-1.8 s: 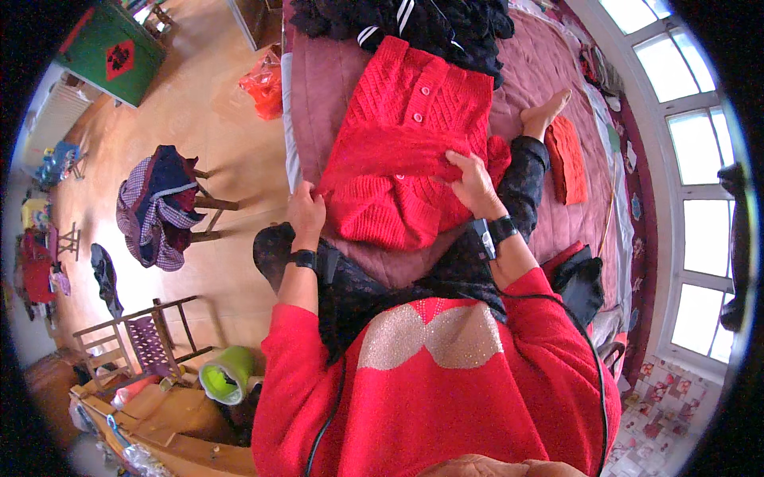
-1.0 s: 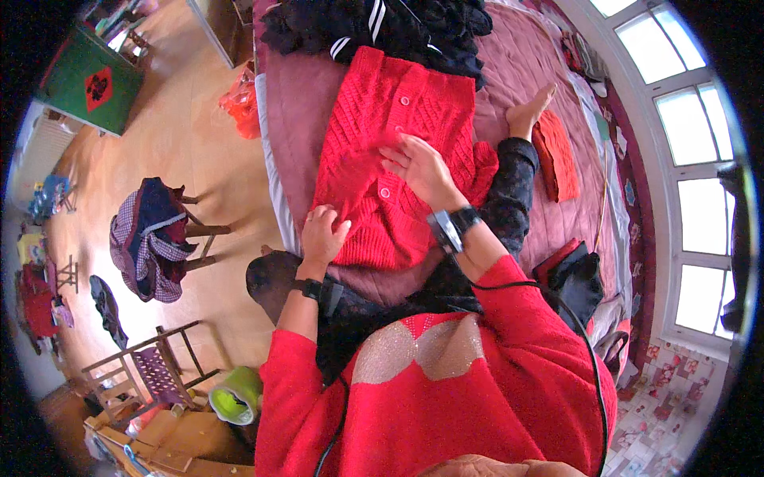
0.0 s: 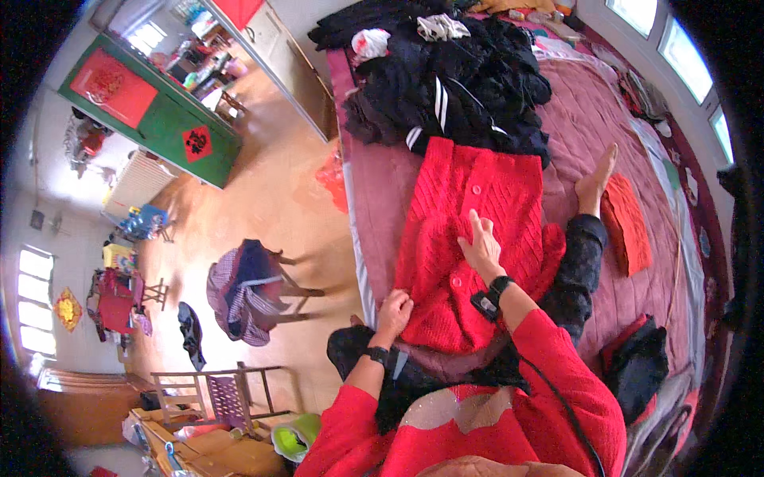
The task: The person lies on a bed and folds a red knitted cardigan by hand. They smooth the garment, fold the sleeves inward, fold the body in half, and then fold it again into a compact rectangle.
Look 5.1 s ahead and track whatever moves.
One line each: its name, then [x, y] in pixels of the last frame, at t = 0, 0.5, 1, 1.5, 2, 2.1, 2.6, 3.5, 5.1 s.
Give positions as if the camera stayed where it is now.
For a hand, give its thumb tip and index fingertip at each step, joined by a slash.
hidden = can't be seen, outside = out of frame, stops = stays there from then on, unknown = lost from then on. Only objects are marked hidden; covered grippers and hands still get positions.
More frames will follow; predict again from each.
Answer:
left hand: [413, 300]/[408, 299] [411, 301]/[406, 300] [407, 306]/[403, 306] [408, 305]/[404, 303] [411, 301]/[405, 304] [412, 300]/[405, 303] [411, 298]/[403, 301] [410, 295]/[404, 297] [389, 302]/[384, 297]
right hand: [460, 240]/[473, 213] [456, 227]/[457, 219] [438, 245]/[443, 221] [428, 257]/[433, 229] [515, 273]/[524, 251] [541, 291]/[551, 269] [556, 296]/[564, 282] [560, 293]/[562, 281] [567, 288]/[569, 278]

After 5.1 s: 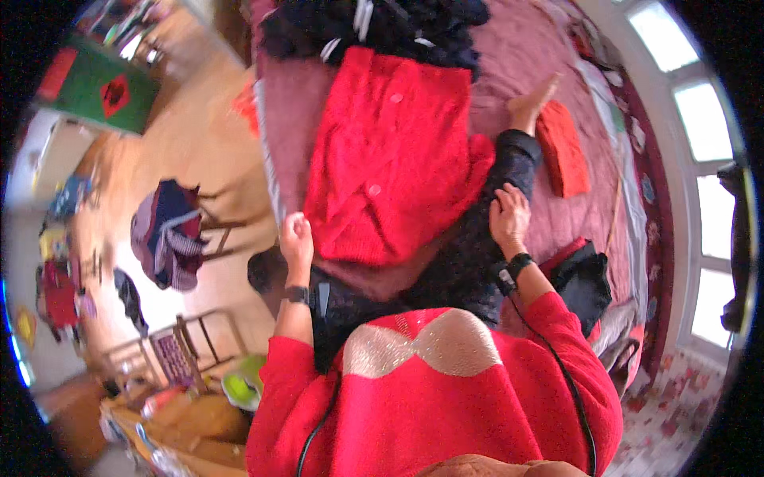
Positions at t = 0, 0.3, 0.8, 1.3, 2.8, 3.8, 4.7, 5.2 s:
left hand: [306, 218]/[300, 214] [297, 218]/[299, 216] [309, 218]/[304, 214] [371, 168]/[355, 137] [379, 217]/[370, 202] [378, 225]/[370, 209] [380, 221]/[372, 205] [378, 217]/[372, 202]
right hand: [497, 199]/[499, 190] [497, 198]/[500, 187] [496, 199]/[500, 189] [494, 205]/[499, 193] [469, 129]/[468, 127] [433, 84]/[434, 78] [482, 100]/[481, 99] [475, 157]/[483, 148]

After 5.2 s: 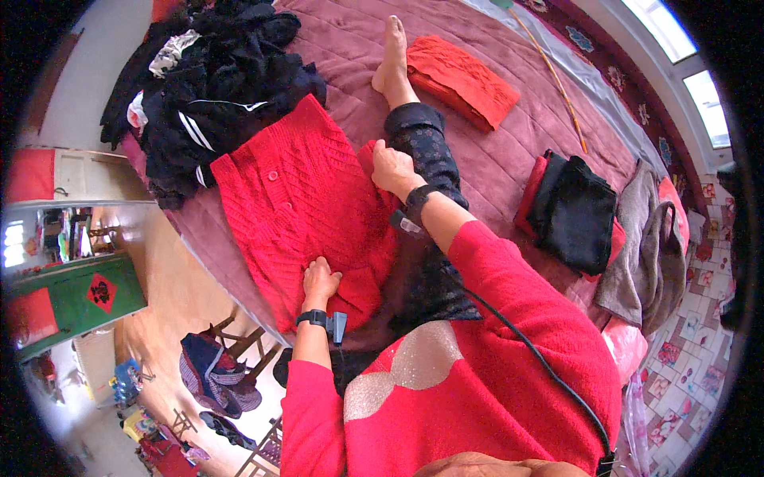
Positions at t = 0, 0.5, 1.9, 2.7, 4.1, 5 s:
red knitted cardigan: [308, 215] [311, 218] [329, 203] [321, 206] stops
left hand: [340, 276]/[326, 267] [341, 268]/[326, 264] [324, 170]/[327, 152] [314, 176]/[309, 166] [301, 200]/[289, 181] [332, 190]/[326, 192]
right hand: [376, 166]/[380, 149] [394, 148]/[401, 153] [371, 171]/[363, 159] [352, 180]/[344, 170] [362, 175]/[357, 160] [347, 176]/[349, 155]

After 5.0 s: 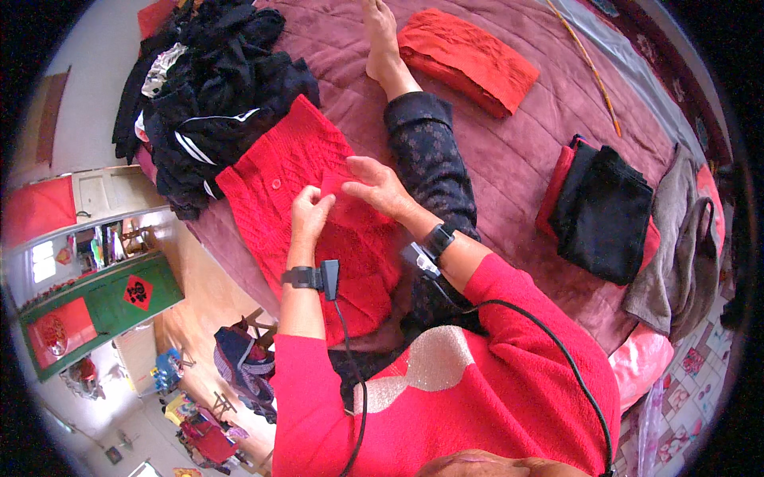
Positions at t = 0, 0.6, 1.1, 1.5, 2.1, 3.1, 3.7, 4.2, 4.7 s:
red knitted cardigan: [320, 221] [318, 215] [303, 205] [300, 207] [300, 231] [307, 262] [303, 259] [301, 254] [298, 252]
left hand: [335, 195]/[329, 198] [317, 153]/[313, 149] [353, 152]/[335, 150] [363, 149]/[335, 145] [294, 185]/[296, 180] [402, 283]/[376, 258] [416, 290]/[400, 260] [401, 298]/[394, 275] [399, 294]/[394, 275]
right hand: [344, 185]/[347, 158] [342, 209]/[334, 207] [376, 177]/[361, 169] [368, 203]/[345, 196] [357, 212]/[346, 208] [350, 180]/[331, 179] [312, 236]/[297, 238] [324, 267]/[322, 267] [292, 259]/[293, 241]

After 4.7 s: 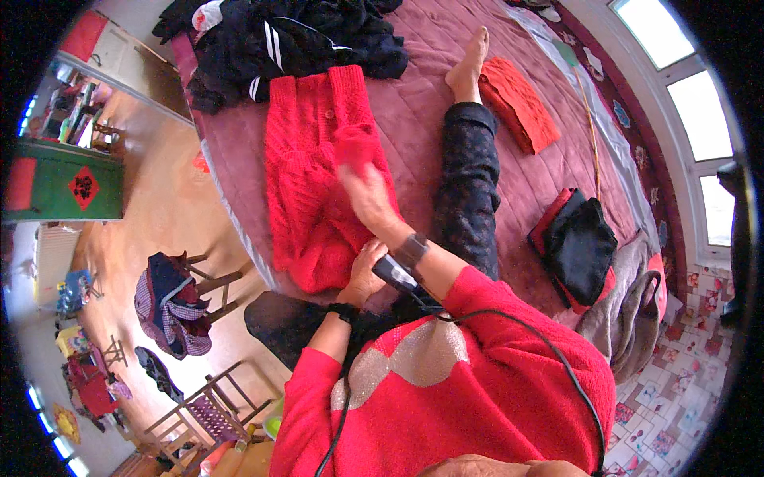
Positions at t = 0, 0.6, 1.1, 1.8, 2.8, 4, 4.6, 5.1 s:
left hand: [392, 264]/[392, 245] [392, 261]/[391, 243] [317, 195]/[310, 186] [319, 162]/[297, 153] [302, 160]/[291, 158] [363, 245]/[362, 234] [407, 265]/[405, 243] [341, 228]/[333, 226]
right hand: [338, 170]/[337, 161] [394, 214]/[405, 202] [388, 215]/[391, 212] [395, 219]/[394, 217] [397, 218]/[400, 213] [394, 217]/[401, 207] [400, 227]/[405, 220] [391, 227]/[396, 224]

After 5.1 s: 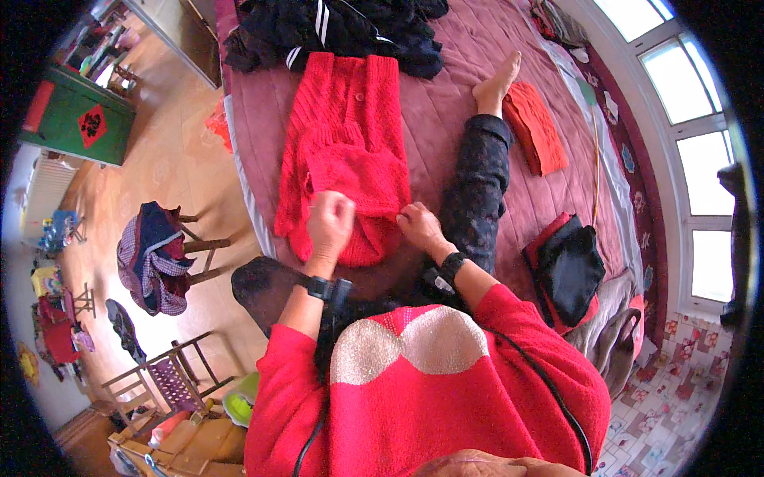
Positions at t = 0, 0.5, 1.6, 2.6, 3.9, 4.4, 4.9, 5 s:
left hand: [351, 203]/[343, 200] [329, 188]/[316, 180] [335, 191]/[325, 180] [368, 171]/[362, 163] [317, 138]/[308, 128] [371, 184]/[361, 146] [372, 241]/[377, 217] [367, 239]/[369, 219]
right hand: [396, 215]/[402, 214] [362, 166]/[362, 159] [364, 134]/[352, 124] [405, 173]/[405, 172] [402, 187]/[404, 188] [402, 188]/[403, 188] [392, 211]/[393, 207] [400, 208]/[400, 205]

